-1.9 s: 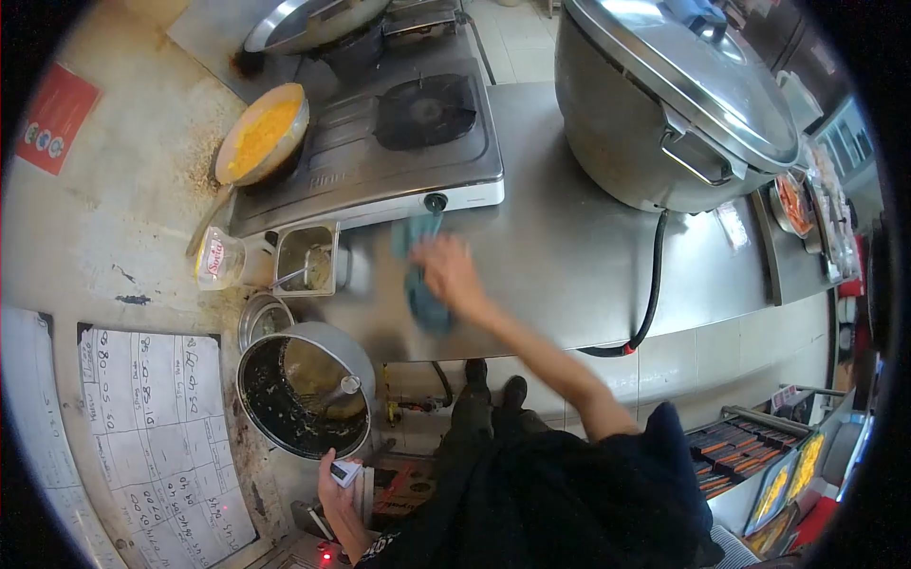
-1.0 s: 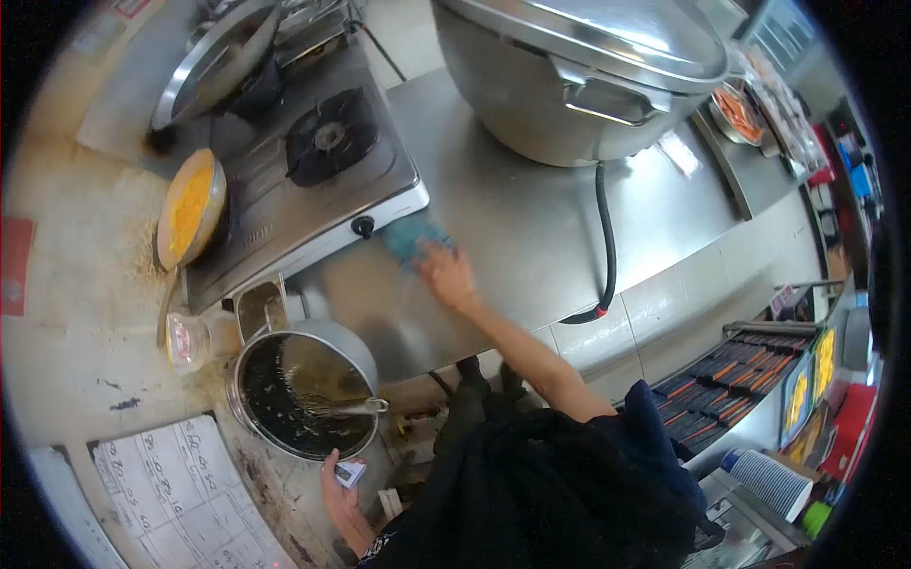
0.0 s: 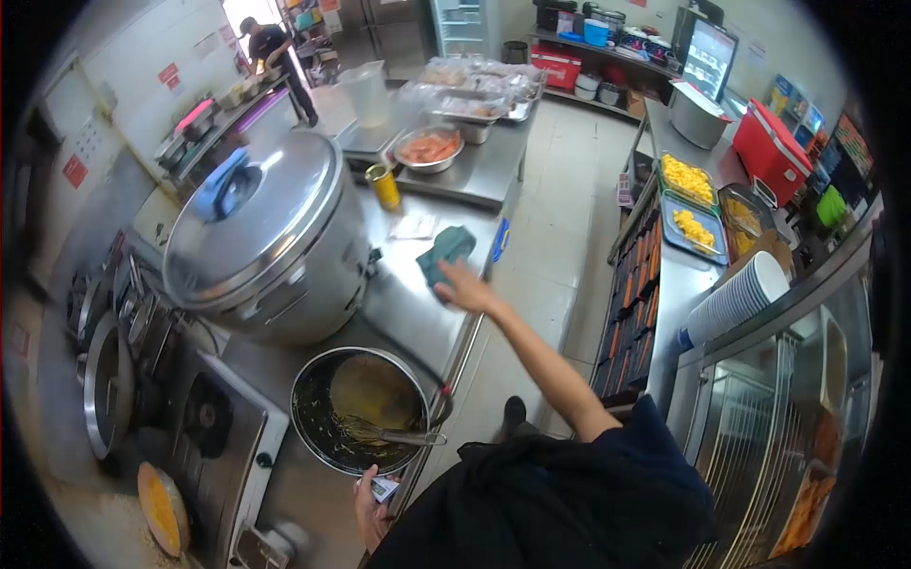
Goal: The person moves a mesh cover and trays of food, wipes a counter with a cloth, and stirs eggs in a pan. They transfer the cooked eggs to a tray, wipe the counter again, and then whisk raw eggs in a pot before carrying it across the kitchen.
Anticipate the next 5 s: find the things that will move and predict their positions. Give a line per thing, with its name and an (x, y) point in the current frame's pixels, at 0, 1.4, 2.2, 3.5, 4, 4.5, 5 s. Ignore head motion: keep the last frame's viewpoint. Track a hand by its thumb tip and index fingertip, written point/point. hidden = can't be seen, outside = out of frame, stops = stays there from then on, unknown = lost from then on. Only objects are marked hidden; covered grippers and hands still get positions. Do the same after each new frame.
steel pot with egg residue: (360, 411) (634, 148) (602, 68) (482, 23) (423, 25) (362, 33) (311, 56)
small white digital timer: (382, 489) (588, 92) (590, 25) hidden hidden (368, 54) (296, 42)
metal whisk: (387, 434) (629, 156) (602, 73) (489, 27) (426, 25) (365, 33) (314, 55)
left hand: (376, 469)/(376, 466) (581, 76)/(599, 89) (596, 24)/(596, 25) outside (438, 53)/(434, 57) (368, 53)/(365, 55) (296, 41)/(293, 43)
right hand: (436, 287)/(439, 261) (654, 165)/(654, 164) (614, 74)/(614, 74) (491, 24)/(490, 26) (436, 22)/(435, 23) (374, 29)/(373, 30) (321, 50)/(320, 51)

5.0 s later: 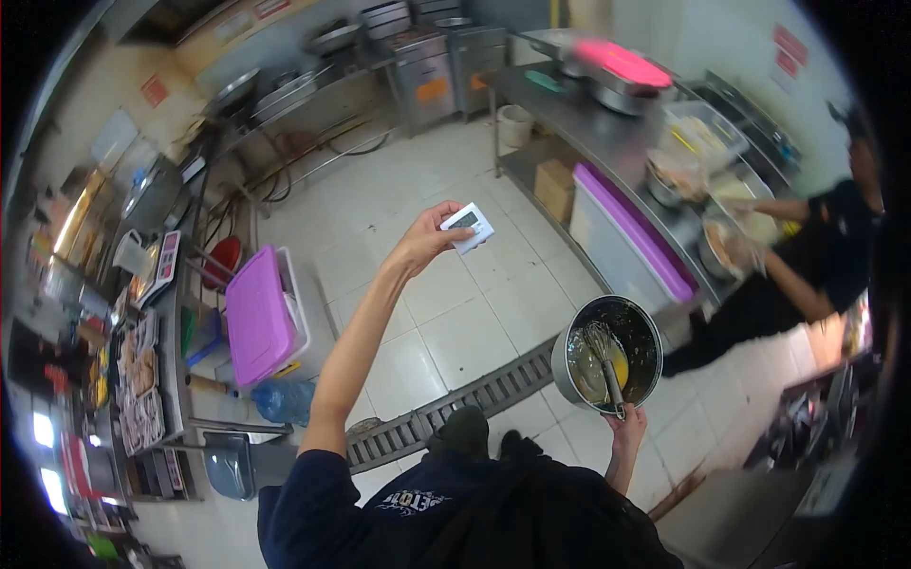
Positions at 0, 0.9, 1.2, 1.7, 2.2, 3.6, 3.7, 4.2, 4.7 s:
steel pot with egg residue: (608, 354) (567, 132) (572, 126) (547, 113) (485, 80) (594, 293) (604, 329) (747, 443) (814, 412)
small white digital timer: (467, 228) (485, 23) outside outside outside hidden hidden hidden hidden
metal whisk: (608, 367) (565, 136) (570, 129) (525, 102) (478, 79) (583, 288) (596, 323) (740, 444) (811, 415)
left hand: (470, 229)/(471, 214) (482, 22)/(482, 18) outside outside outside (652, 229)/(643, 228) (681, 261)/(670, 260) (738, 352)/(737, 354) (803, 395)/(796, 401)
right hand: (627, 403)/(626, 397) (580, 150)/(581, 152) (569, 140)/(572, 142) (568, 106)/(574, 108) (460, 75)/(463, 81) (548, 276)/(549, 285) (562, 310)/(562, 320) (726, 459)/(726, 463) (806, 435)/(806, 436)

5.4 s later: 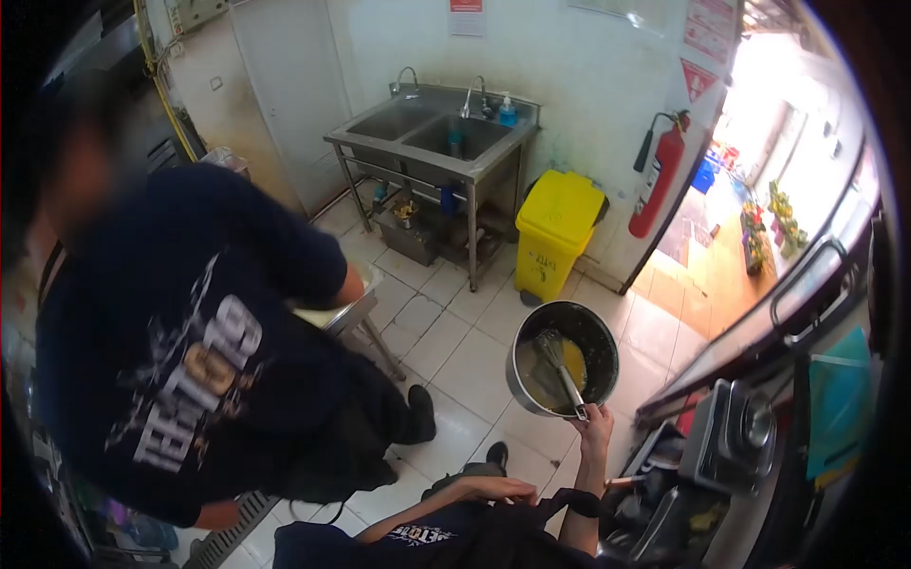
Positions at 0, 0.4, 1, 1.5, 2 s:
steel pot with egg residue: (562, 358) (541, 297) (389, 185) (337, 164) (297, 152)
metal whisk: (564, 373) (544, 307) (397, 187) (344, 165) (305, 153)
left hand: (533, 489)/(532, 504) (576, 269)/(594, 284) (346, 122)/(322, 120) (317, 165)/(296, 179) (302, 170)/(304, 172)
right hand: (588, 406)/(587, 402) (585, 340)/(581, 338) (424, 180)/(420, 179) (361, 148)/(359, 156) (313, 135)/(315, 138)

